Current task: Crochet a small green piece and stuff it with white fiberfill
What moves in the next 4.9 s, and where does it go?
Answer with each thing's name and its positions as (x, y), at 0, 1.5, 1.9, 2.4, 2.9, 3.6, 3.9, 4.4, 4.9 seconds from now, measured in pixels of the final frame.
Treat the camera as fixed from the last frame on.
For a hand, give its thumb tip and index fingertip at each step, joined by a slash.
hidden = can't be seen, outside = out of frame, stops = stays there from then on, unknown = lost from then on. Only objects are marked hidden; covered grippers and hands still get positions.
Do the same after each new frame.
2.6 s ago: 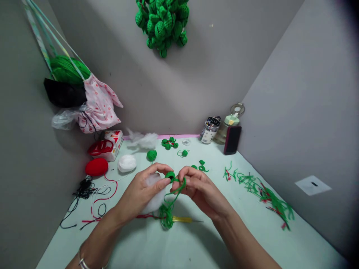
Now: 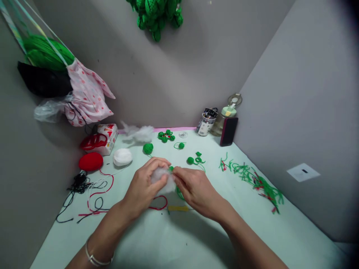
white fiberfill wad: (163, 179) (161, 180) (164, 179) (161, 175) (167, 193) (168, 192) (168, 189) (161, 181) (165, 183)
left hand: (165, 174)/(168, 171) (168, 171)/(163, 171) (176, 175)/(175, 174) (170, 175)/(165, 172) (174, 174)/(169, 173) (171, 173)/(166, 173) (175, 175)/(170, 175) (169, 168)/(161, 170) (171, 171)/(165, 173)
right hand: (174, 176)/(179, 187) (172, 179)/(172, 185) (175, 176)/(179, 187) (169, 179)/(173, 190) (181, 175)/(184, 185) (176, 179)/(182, 188) (178, 177)/(183, 189) (179, 179)/(187, 191) (177, 175)/(179, 185)

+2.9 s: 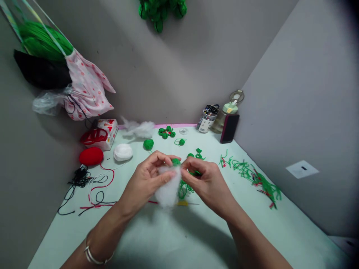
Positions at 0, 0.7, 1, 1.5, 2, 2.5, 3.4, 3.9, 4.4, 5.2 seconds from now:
small green crocheted piece: (176, 162) (172, 166) (176, 165) (168, 163) (172, 163) (174, 165) (174, 170) (176, 162) (170, 168) (173, 166)
white fiberfill wad: (168, 187) (169, 186) (169, 182) (162, 175) (166, 177) (170, 176) (165, 173) (169, 173) (160, 174) (174, 182)
tangle of loose green yarn: (185, 188) (185, 189) (184, 189) (182, 183) (180, 185) (183, 187) (176, 192) (179, 188) (173, 193) (182, 190)
left hand: (176, 168)/(170, 167) (172, 167)/(167, 167) (176, 169)/(171, 169) (170, 162)/(162, 164) (172, 165)/(166, 167) (175, 170)/(167, 170) (175, 171)/(167, 171) (172, 166)/(170, 169) (174, 167)/(162, 171) (176, 170)/(164, 172)
right hand: (182, 169)/(185, 179) (177, 173)/(183, 182) (180, 171)/(184, 182) (181, 173)/(189, 184) (178, 170)/(179, 179) (179, 173)/(181, 186) (175, 177)/(180, 191) (178, 170)/(186, 181) (175, 180)/(178, 193) (179, 175)/(182, 188)

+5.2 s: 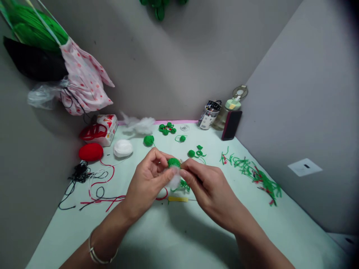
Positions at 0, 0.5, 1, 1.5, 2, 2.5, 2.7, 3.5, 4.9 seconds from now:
white fiberfill wad: (174, 179) (165, 175) (168, 177) (174, 179) (172, 176) (163, 167) (164, 176) (174, 175) (169, 173)
tangle of loose green yarn: (183, 187) (177, 179) (179, 186) (187, 187) (182, 188) (174, 188) (179, 185) (187, 185) (177, 188)
left hand: (177, 167)/(164, 169) (168, 161)/(172, 158) (170, 162)/(167, 161) (179, 166)/(172, 165) (175, 163)/(173, 162) (174, 163)/(166, 161) (171, 161)/(167, 163) (180, 167)/(173, 165) (172, 161)/(166, 157)
right hand: (179, 172)/(183, 185) (181, 175)/(189, 187) (174, 170)/(177, 179) (179, 171)/(187, 187) (178, 169)/(184, 181) (172, 176)/(173, 189) (175, 173)/(180, 184) (180, 168)/(186, 178) (172, 173)/(172, 183)

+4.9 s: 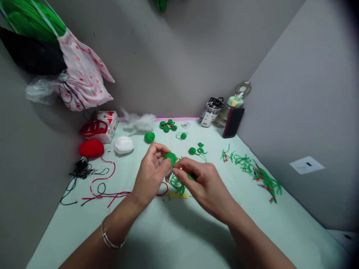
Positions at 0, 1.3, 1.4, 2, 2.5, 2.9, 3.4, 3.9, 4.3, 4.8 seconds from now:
white fiberfill wad: (169, 170) (172, 172) (171, 171) (176, 161) (165, 164) (165, 165) (165, 167) (165, 169) (174, 163) (174, 162)
tangle of loose green yarn: (178, 185) (180, 186) (179, 186) (182, 184) (177, 185) (180, 184) (176, 187) (165, 191) (177, 186) (172, 190)
left hand: (173, 158)/(167, 154) (179, 162)/(171, 160) (176, 161)/(169, 159) (179, 161)/(172, 158) (172, 160)/(168, 157) (178, 163)/(174, 157) (170, 159)/(167, 159) (169, 158)/(167, 158) (178, 162)/(175, 158) (171, 160)/(166, 159)
right hand: (173, 170)/(173, 180) (178, 168)/(180, 183) (176, 170)/(178, 184) (180, 163)/(184, 176) (170, 163)/(177, 179) (176, 165)/(182, 178) (171, 170)/(172, 182) (174, 170)/(174, 162) (176, 164)/(186, 177) (171, 171)/(173, 184)

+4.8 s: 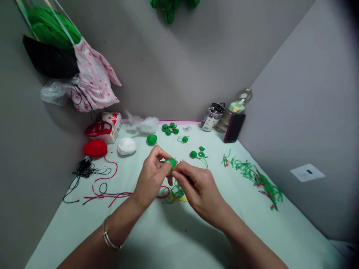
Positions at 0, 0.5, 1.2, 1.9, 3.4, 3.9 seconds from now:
small green crocheted piece: (171, 163) (178, 159) (173, 163) (174, 160) (178, 162) (170, 161)
tangle of loose green yarn: (174, 191) (178, 189) (177, 183) (179, 187) (187, 184) (180, 185)
left hand: (174, 162)/(169, 161) (180, 162)/(174, 159) (178, 161)/(173, 160) (179, 161)/(176, 157) (184, 163)/(178, 163) (176, 162)/(170, 160)
right hand: (175, 173)/(176, 185) (182, 165)/(190, 180) (190, 166)/(196, 177) (179, 165)/(183, 179) (179, 164)/(189, 177) (174, 168)/(175, 181)

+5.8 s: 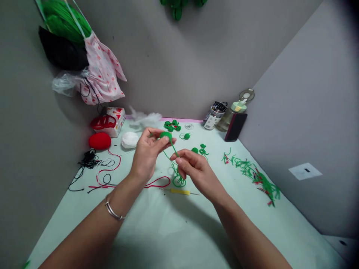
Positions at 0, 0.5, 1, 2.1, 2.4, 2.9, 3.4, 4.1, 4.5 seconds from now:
small green crocheted piece: (165, 137) (179, 170) (166, 177) (172, 171) (172, 171) (172, 171) (173, 173) (172, 183) (156, 171)
small white fiberfill tuft: hidden hidden hidden (136, 114) (120, 115) (157, 150) (159, 169) (160, 194) (150, 185)
large white fiberfill clump: (147, 120) (147, 120) (147, 120) (140, 110) (142, 109) (149, 116) stops
tangle of loose green yarn: (178, 176) (177, 184) (175, 179) (166, 183) (166, 183) (166, 183) (166, 183) (171, 196) (172, 185)
left hand: (171, 136)/(162, 133) (182, 169)/(177, 165) (171, 178)/(175, 173) (139, 108)/(136, 106) (125, 113)/(120, 110) (156, 142)/(156, 143) (161, 164)/(157, 165) (175, 184)/(172, 183) (158, 172)/(156, 175)
right hand: (175, 158)/(170, 163) (187, 173)/(183, 158) (165, 139)/(161, 138) (143, 116)/(144, 111) (144, 113)/(145, 108) (158, 145)/(153, 145) (175, 179)/(170, 170) (178, 188)/(171, 173) (181, 178)/(175, 171)

